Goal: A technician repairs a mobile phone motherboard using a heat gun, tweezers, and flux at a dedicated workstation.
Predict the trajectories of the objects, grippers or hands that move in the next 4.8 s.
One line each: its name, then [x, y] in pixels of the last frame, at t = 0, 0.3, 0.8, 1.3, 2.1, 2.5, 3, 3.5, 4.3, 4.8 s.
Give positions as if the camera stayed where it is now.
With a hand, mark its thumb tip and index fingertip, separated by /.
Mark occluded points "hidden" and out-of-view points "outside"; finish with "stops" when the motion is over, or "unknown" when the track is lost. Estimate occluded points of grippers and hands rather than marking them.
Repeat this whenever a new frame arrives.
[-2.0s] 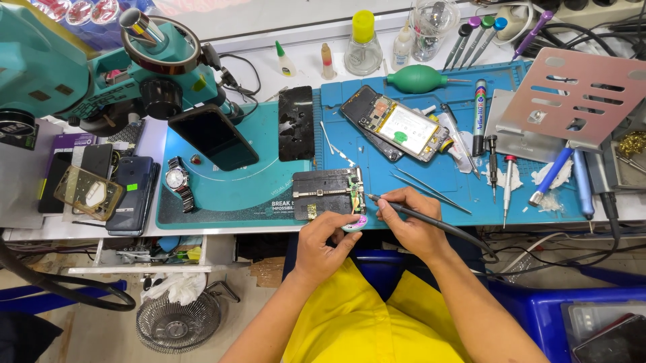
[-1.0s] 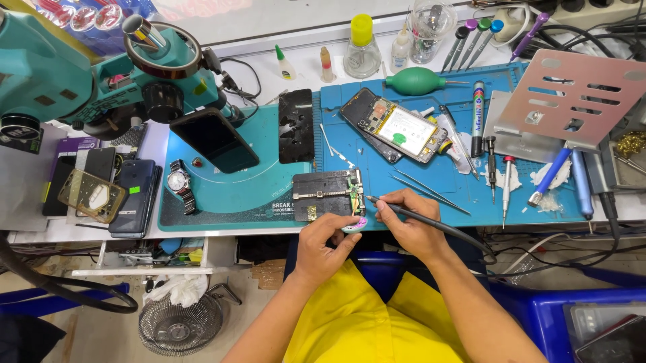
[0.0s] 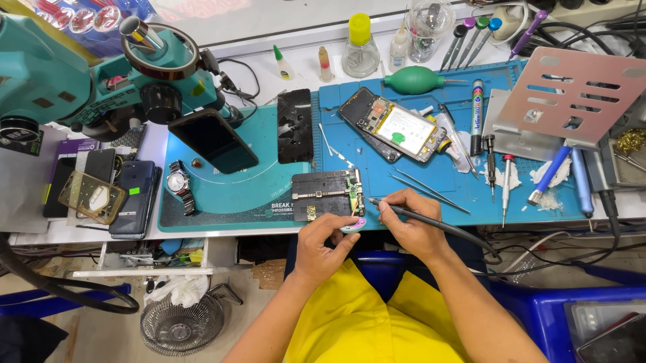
black corded soldering iron: [411, 214] [411, 215] [413, 210] [411, 214] [415, 212] [416, 213] [410, 218] [409, 217] [630, 196] outside
small pink and white desoldering wick spool: [353, 225] [353, 225] [351, 222] [308, 195] [273, 200] [267, 197] [260, 192] stops
left hand: [359, 232]/[357, 217] [359, 231]/[358, 218] [356, 229]/[354, 216] [314, 201]/[310, 188] [291, 211]/[286, 189] [337, 224]/[325, 175] [337, 218]/[324, 183] [336, 218]/[324, 185] [334, 224]/[311, 171] [331, 214]/[319, 186]
right hand: [381, 203]/[384, 205] [379, 204]/[382, 206] [381, 200]/[383, 200] [378, 202]/[380, 203] [385, 199]/[386, 200] [387, 198]/[387, 197] [384, 204]/[385, 204] [384, 202]/[385, 203] [629, 203]/[628, 187] outside

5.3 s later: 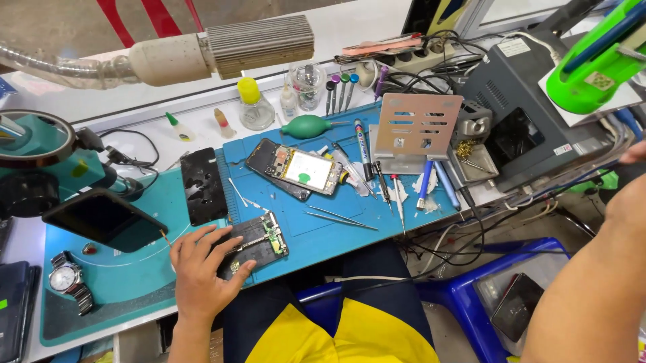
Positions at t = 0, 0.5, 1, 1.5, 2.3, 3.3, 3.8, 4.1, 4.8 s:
black corded soldering iron: [523, 146] [525, 142] [497, 131] [481, 131] hidden hidden hidden hidden hidden
metal tweezers: [341, 219] [341, 219] [341, 219] [338, 219] [328, 212] [315, 213] [314, 215] [313, 219] [301, 226]
left hand: [255, 260]/[240, 239] [256, 258]/[241, 240] [257, 257]/[243, 239] [257, 258]/[243, 243] [248, 248]/[225, 241] [263, 268]/[231, 249] stops

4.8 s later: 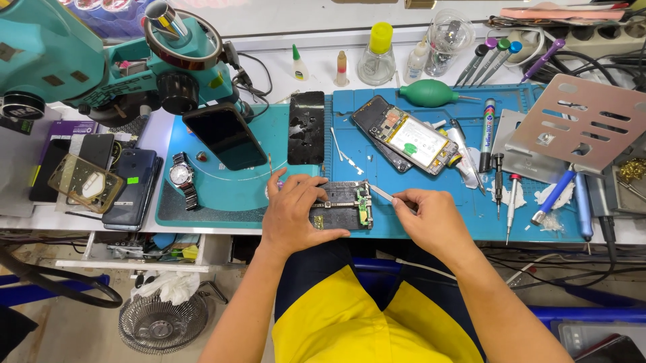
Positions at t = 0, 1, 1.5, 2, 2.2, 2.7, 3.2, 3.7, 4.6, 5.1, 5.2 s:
metal tweezers: [396, 202] [406, 205] [404, 216] [404, 216] [404, 216] [404, 216] [405, 217] [406, 217] [425, 210] [443, 218] [442, 218]
left hand: [350, 230]/[325, 201] [349, 224]/[324, 197] [350, 223]/[325, 196] [351, 223]/[324, 196] [350, 224]/[323, 196] [351, 224]/[324, 196] [351, 224]/[324, 196] [351, 224]/[324, 196] [247, 196]/[242, 192] [203, 143]/[189, 133] [198, 139]/[183, 137]
right hand: [401, 205]/[393, 205] [417, 209]/[408, 205] [411, 219]/[402, 217] [410, 219]/[402, 217] [410, 219]/[402, 218] [411, 220]/[402, 219] [410, 219]/[402, 219] [411, 219]/[403, 219] [435, 216]/[425, 206] [441, 215]/[437, 206] [442, 215]/[437, 207]

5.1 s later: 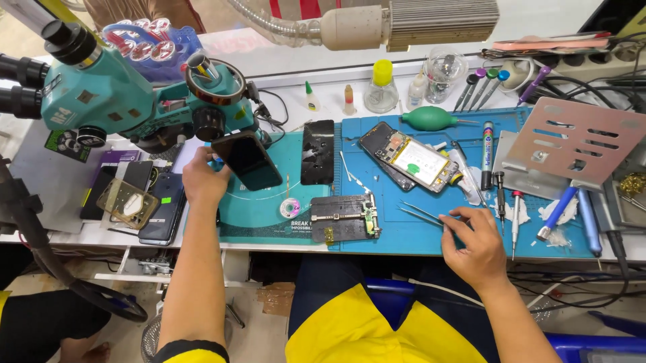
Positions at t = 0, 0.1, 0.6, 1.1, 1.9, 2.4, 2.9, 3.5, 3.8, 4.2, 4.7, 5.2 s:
blue spool of solder wire: [216, 159] [215, 161] [230, 209] [340, 227] [364, 232] [368, 226] [362, 218] [359, 227] [366, 229] [351, 235] [286, 226] [268, 220]
left hand: [228, 164]/[217, 156] [224, 161]/[212, 159] [241, 220]/[215, 215] [326, 245]/[334, 202] [352, 238]/[364, 203] [367, 235]/[353, 218] [347, 220]/[354, 216] [345, 224]/[355, 208] [352, 225]/[362, 212] [350, 238]/[337, 209] [279, 238]/[284, 237] [268, 225]/[263, 224]
right hand: [447, 227]/[441, 218] [447, 227]/[442, 219] [413, 235]/[405, 230] [357, 249]/[351, 235] [365, 251]/[369, 219] [386, 238]/[378, 209] [377, 236]/[375, 212] [383, 246]/[385, 216] [385, 236]/[381, 222] [410, 230]/[409, 224] [342, 223]/[343, 225] [322, 223]/[322, 226]

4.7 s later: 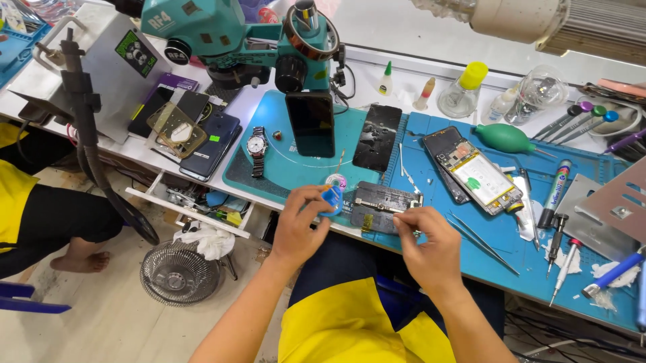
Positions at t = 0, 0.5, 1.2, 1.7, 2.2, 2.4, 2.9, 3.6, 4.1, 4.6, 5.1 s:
black corded soldering iron: hidden hidden hidden outside outside outside [514, 257] [479, 245] [445, 238] [441, 235] [446, 240]
blue spool of solder wire: [329, 201] [311, 190] [315, 183] stops
left hand: [323, 211]/[331, 212] [315, 195]/[312, 193] [389, 205]/[389, 204] [400, 210]/[398, 211] [404, 220]/[400, 219] [408, 222]/[403, 222] [405, 218]/[405, 220] [390, 209]/[393, 211] stops
right hand: [396, 217]/[396, 219] [375, 210]/[373, 213] [487, 221]/[485, 222] outside unknown

